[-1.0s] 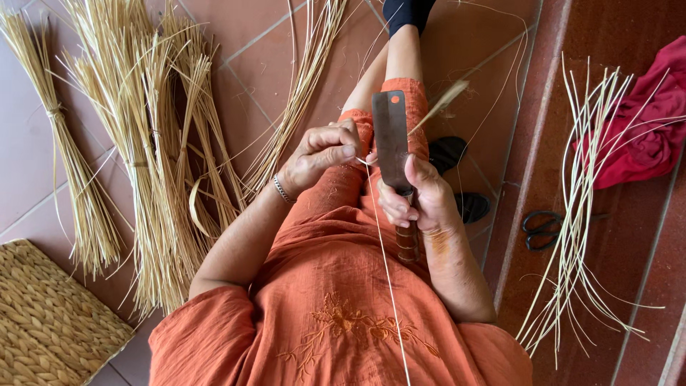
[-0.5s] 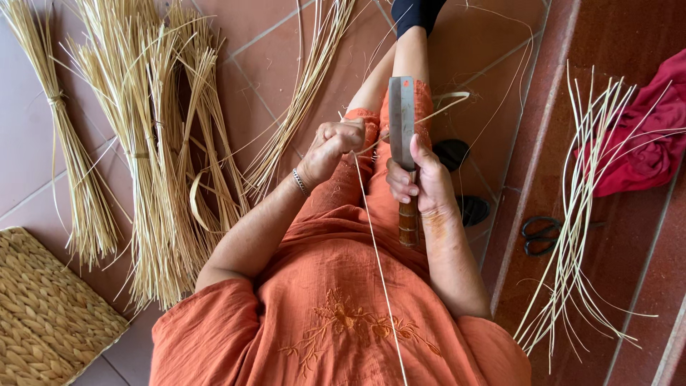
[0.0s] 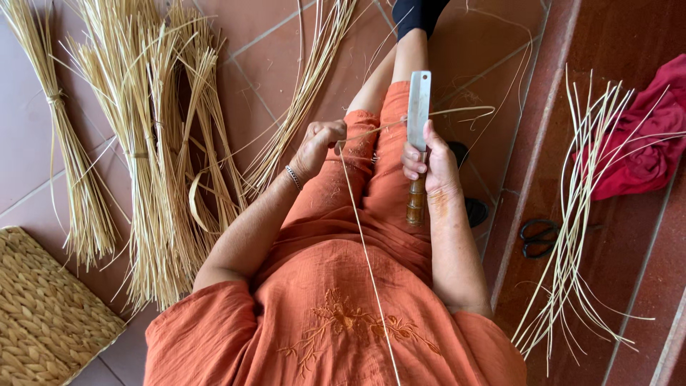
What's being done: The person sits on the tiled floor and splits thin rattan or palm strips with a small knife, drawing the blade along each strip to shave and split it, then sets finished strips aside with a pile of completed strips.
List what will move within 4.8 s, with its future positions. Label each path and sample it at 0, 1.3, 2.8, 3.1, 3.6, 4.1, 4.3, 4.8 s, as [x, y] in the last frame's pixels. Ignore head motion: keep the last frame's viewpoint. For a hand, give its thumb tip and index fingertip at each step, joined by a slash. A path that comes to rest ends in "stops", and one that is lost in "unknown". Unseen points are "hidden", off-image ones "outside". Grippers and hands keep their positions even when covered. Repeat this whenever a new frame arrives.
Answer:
small cleaver knife with wooden handle: [417, 148] [382, 165] [395, 152] [396, 152] [394, 147] [383, 159] [391, 164] [388, 170]
thin pale rattan strip: [368, 261] [371, 227] [367, 217] [368, 215] [312, 230] [304, 258] [374, 209] [480, 177]
rattan strip with curled end: [418, 118] [426, 90] [434, 81] [435, 82] [404, 102] [452, 104] [464, 105] [470, 115]
left hand: [340, 130]/[340, 144] [344, 145]/[346, 139] [345, 143]/[345, 138] [350, 136]/[344, 132] [319, 153]/[315, 151] [298, 180]/[304, 183] [331, 140]/[334, 133] [410, 210]/[414, 201]
right hand: [433, 119]/[405, 123] [386, 139]/[365, 146] [396, 103]/[379, 123] [394, 101]/[377, 118] [389, 102]/[374, 113] [379, 122]/[365, 140] [387, 124]/[367, 136] [389, 130]/[373, 150]

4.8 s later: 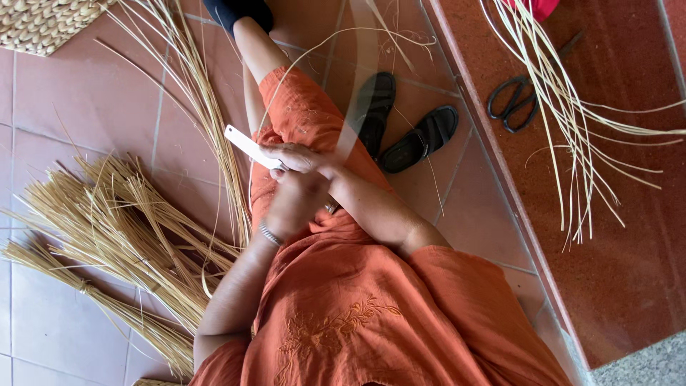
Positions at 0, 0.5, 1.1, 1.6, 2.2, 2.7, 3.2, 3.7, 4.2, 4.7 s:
small cleaver knife with wooden handle: [279, 165] [273, 157] [265, 221] [268, 217] [264, 237] [271, 191] [277, 183] [297, 140] [275, 210] [295, 176]
thin pale rattan strip: [359, 102] [433, 170] stops
rattan strip with curled end: [303, 54] [269, 82] [248, 122] [256, 141] [250, 148] [255, 143] [256, 161] [261, 159] [273, 127] [274, 156]
left hand: [328, 182]/[328, 170] [227, 189]/[222, 176] [254, 218]/[252, 212] [256, 238]/[259, 234] [253, 239]/[256, 235] [235, 268]/[241, 264] [218, 281]/[222, 277] [193, 301]/[197, 296] [258, 215]/[250, 205] [241, 236]/[251, 233]
right hand: [241, 135]/[251, 160] [266, 130]/[243, 152] [258, 221]/[244, 206] [257, 220]/[252, 202] [248, 226]/[238, 223] [253, 173]/[235, 170] [261, 165]/[246, 165] [286, 123]/[268, 120] [264, 198]/[254, 194] [284, 162]/[272, 157]

